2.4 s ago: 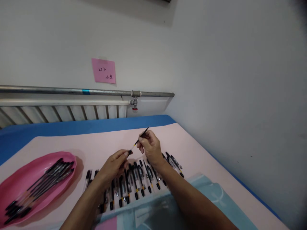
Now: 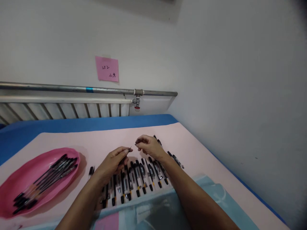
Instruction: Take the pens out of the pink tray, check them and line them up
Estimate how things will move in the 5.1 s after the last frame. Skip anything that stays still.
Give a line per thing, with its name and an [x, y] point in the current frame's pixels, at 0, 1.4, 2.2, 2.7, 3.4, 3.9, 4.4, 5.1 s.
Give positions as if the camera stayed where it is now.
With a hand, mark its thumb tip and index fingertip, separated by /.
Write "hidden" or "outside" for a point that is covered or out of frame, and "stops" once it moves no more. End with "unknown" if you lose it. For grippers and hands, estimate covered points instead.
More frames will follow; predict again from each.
black and clear pen: [125, 153] [125, 156] [126, 157] [125, 156] [121, 147] [58, 157] hidden hidden
small pen tip cone: [136, 144] [130, 154] [132, 154] [131, 153] hidden hidden hidden hidden
clear pen cap with black clip: hidden hidden hidden [139, 142] [127, 144] hidden hidden hidden
clear pen barrel with black grip: [156, 139] [156, 139] [156, 139] [156, 139] [156, 139] [156, 139] [158, 140] [134, 140]
left hand: [129, 150]/[132, 150] [131, 156]/[131, 156] [131, 153]/[133, 155] [130, 152]/[132, 155] [120, 147]/[122, 147] [63, 154]/[60, 159] [79, 145]/[76, 146] [128, 148]/[128, 148]
right hand: [138, 144]/[136, 143] [132, 153]/[130, 152] [155, 142]/[154, 142] [141, 140]/[139, 135] [128, 148]/[125, 144] [132, 150]/[128, 149] [160, 143]/[158, 142] [136, 148]/[134, 143]

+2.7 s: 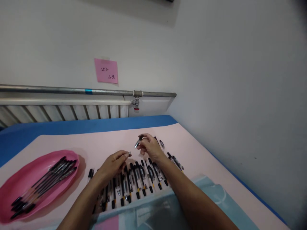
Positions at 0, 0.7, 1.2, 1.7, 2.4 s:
black and clear pen: [125, 158] [120, 149] [57, 160] hidden hidden
clear pen cap with black clip: [138, 143] [126, 146] hidden hidden hidden
clear pen barrel with black grip: [157, 140] [157, 140] [157, 140] [157, 141] [133, 142]
left hand: [129, 153]/[131, 157] [119, 149]/[122, 149] [62, 157]/[59, 161] [78, 147]/[75, 148] [127, 150]/[127, 150]
right hand: [140, 141]/[139, 136] [128, 150]/[125, 146] [131, 151]/[128, 151] [159, 144]/[158, 143] [136, 149]/[133, 145]

